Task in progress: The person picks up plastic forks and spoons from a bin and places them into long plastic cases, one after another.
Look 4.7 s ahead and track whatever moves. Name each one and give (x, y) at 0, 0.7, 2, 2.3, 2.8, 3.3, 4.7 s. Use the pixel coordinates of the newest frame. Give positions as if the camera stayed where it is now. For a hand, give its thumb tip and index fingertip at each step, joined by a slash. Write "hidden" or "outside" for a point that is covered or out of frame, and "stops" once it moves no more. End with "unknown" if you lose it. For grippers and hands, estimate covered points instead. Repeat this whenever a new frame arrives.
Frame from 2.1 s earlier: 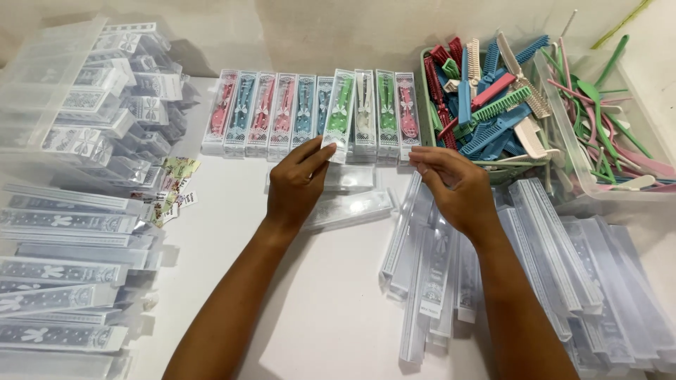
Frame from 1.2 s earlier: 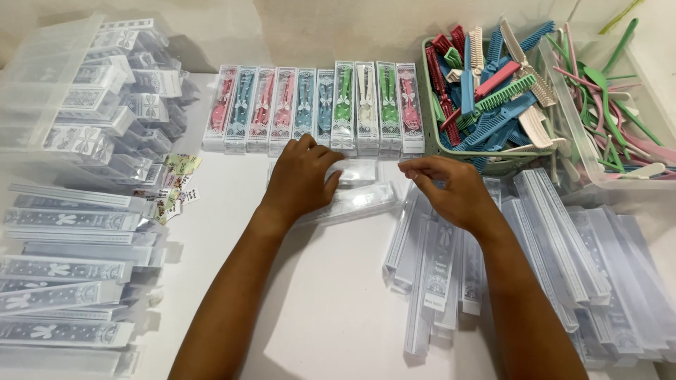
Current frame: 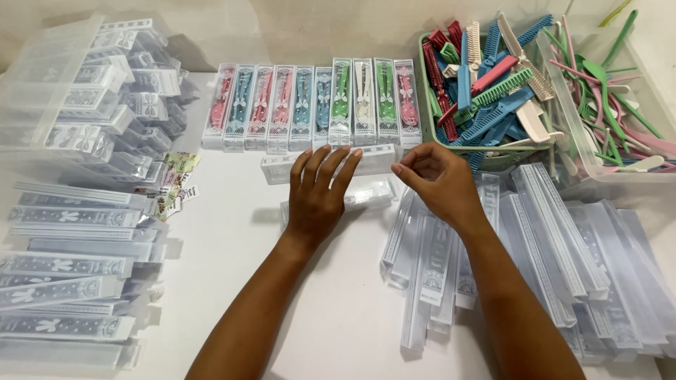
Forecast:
long clear plastic case: (328, 164) (330, 172) (335, 172) (332, 173) (328, 168) (325, 166) (315, 160)
green plastic fork: hidden hidden (609, 71) (613, 78) (465, 134) (453, 147) (434, 158)
left hand: (340, 171)/(356, 150) (344, 175)/(356, 153) (356, 176)/(357, 152) (355, 178)/(353, 149) (359, 175)/(344, 148) (354, 173)/(338, 146) (343, 165)/(319, 138)
right hand: (397, 169)/(406, 163) (390, 157)/(397, 153) (628, 87)/(626, 79) (656, 108)/(657, 84) (499, 120)/(491, 130) (472, 142)/(459, 137) (464, 161)/(460, 161)

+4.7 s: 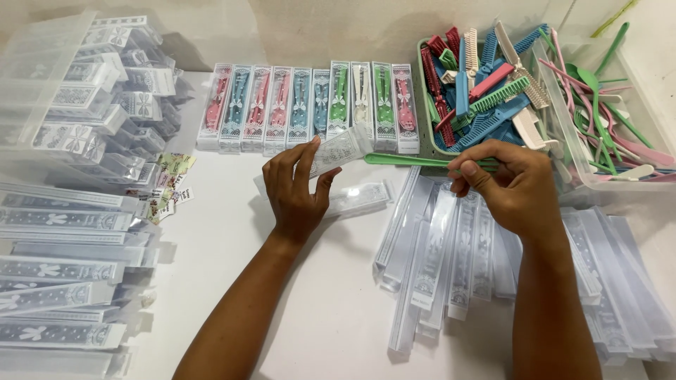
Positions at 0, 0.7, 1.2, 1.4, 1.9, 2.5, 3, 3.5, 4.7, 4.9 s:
long clear plastic case: (312, 163) (331, 175) (337, 180) (340, 183) (338, 179) (335, 177) (339, 183) (346, 175) stops
green plastic fork: (431, 161) (393, 168) (359, 184) (358, 188) (361, 181) (350, 177) (348, 183) (351, 177) (348, 181) (350, 182)
left hand: (339, 167)/(315, 140) (362, 186)/(354, 158) (365, 193)/(362, 168) (368, 195)/(367, 171) (368, 191)/(362, 164) (365, 190)/(360, 163) (362, 192)/(364, 167) (365, 188)/(351, 175) (370, 188)/(357, 155) (373, 190)/(360, 156)
right hand: (461, 165)/(457, 165) (421, 174)/(423, 172) (407, 189)/(421, 175) (399, 198)/(405, 174) (413, 184)/(397, 160) (415, 184)/(402, 171) (404, 190)/(408, 159) (419, 166)/(416, 146) (518, 104)/(524, 90) (611, 96)/(608, 87)

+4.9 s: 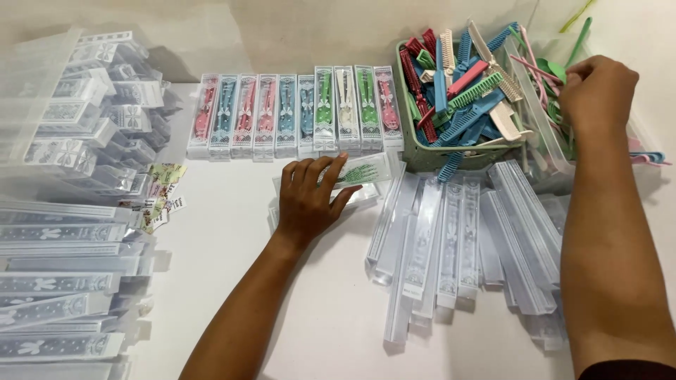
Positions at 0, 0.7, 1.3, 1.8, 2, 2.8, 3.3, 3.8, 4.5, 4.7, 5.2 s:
long clear plastic case: (332, 176) (336, 176) (324, 164) (312, 164) (314, 165) (318, 166) (327, 175) stops
green plastic fork: (334, 179) (336, 179) (324, 168) (314, 166) (315, 167) hidden hidden hidden hidden hidden hidden
green plastic spoon: (563, 90) (591, 45) (452, 130) (442, 138) (420, 144) (340, 165) (330, 176) (325, 177) (318, 174) (318, 173) (324, 175)
left hand: (357, 186)/(341, 153) (359, 185)/(346, 154) (342, 173)/(328, 145) (336, 169)/(321, 145) (338, 172)/(323, 146) (343, 177)/(330, 149) (352, 187)/(347, 158) (351, 186)/(345, 156) (349, 182)/(336, 153) (348, 181)/(336, 152) (352, 183)/(342, 155)
right hand: (577, 83)/(574, 75) (582, 57)/(585, 46) (476, 123)/(461, 99) (456, 137)/(454, 121) (445, 139)/(437, 124) (402, 161)/(396, 147) (390, 181)/(395, 175) (396, 179)/(387, 155) (393, 163)/(381, 144) (426, 139)/(417, 124) (580, 118)/(581, 110)

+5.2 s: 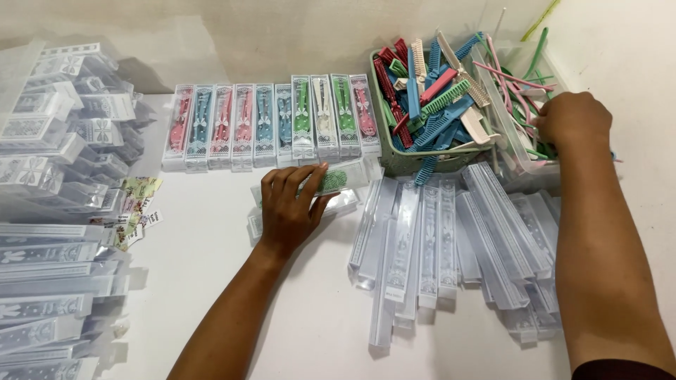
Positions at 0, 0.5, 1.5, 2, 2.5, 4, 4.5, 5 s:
long clear plastic case: (311, 182) (309, 180) (301, 179) (302, 180) (296, 176) (295, 177) (296, 178) (301, 176)
green plastic spoon: (306, 185) (304, 183) (297, 182) (299, 184) (293, 180) (292, 181) (294, 181) (300, 180)
thin green plastic utensil: hidden (559, 85) (415, 164) (379, 180) (376, 172) (307, 176) hidden hidden
left hand: (335, 191)/(323, 164) (335, 192)/(322, 164) (329, 189)/(317, 163) (322, 187)/(319, 166) (319, 183)/(313, 160) (318, 184)/(310, 162) (319, 183)/(313, 161) (328, 183)/(316, 160)
right hand: (546, 123)/(547, 116) (556, 95)/(568, 85) (402, 174)/(373, 166) (410, 187)/(380, 160) (416, 166)/(408, 160) (375, 182)/(360, 175) (380, 178)/(360, 167) (528, 116)/(532, 111)

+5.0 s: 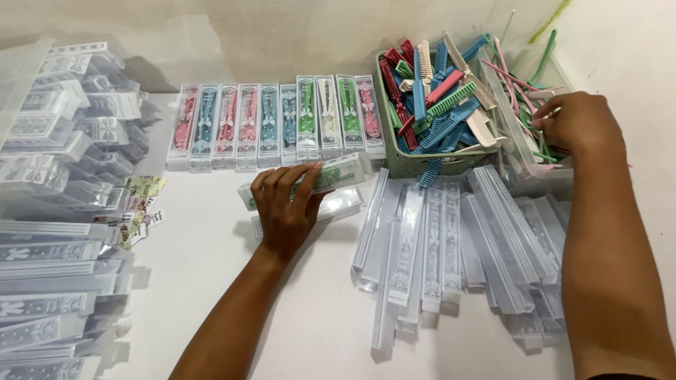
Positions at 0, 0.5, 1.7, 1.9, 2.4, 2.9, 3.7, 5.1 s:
thin green plastic utensil: hidden hidden (534, 70) (482, 68) (413, 167) (378, 181) (337, 177) hidden
right hand: (534, 122)/(538, 117) (544, 134)/(521, 124) (522, 94)/(519, 81) (491, 88)/(493, 66) (416, 172)/(419, 161) (402, 187)/(393, 174) (382, 171)/(385, 159) (370, 168)/(382, 149)

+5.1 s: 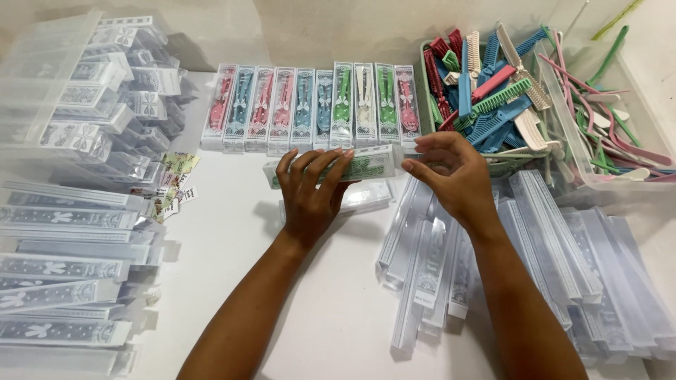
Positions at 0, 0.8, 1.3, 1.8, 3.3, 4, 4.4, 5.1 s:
long clear plastic case: (331, 167) (342, 118) (318, 91) (324, 101) stops
long clear plastic case: (339, 202) (339, 202) (339, 202) (339, 202) (331, 170) stops
green plastic spoon: (330, 170) (342, 118) (318, 95) (324, 101) stops
left hand: (355, 176)/(348, 152) (366, 187)/(371, 167) (305, 145)/(311, 127) (318, 152)/(319, 130) (355, 177)/(347, 150) (355, 175)/(351, 153) (357, 176)/(346, 148) (355, 179)/(352, 151)
right hand: (408, 161)/(421, 142) (389, 189)/(380, 172) (410, 171)/(406, 158) (417, 170)/(414, 158) (405, 167)/(400, 159) (388, 180)/(402, 164) (400, 167)/(411, 155) (592, 132)/(600, 126)

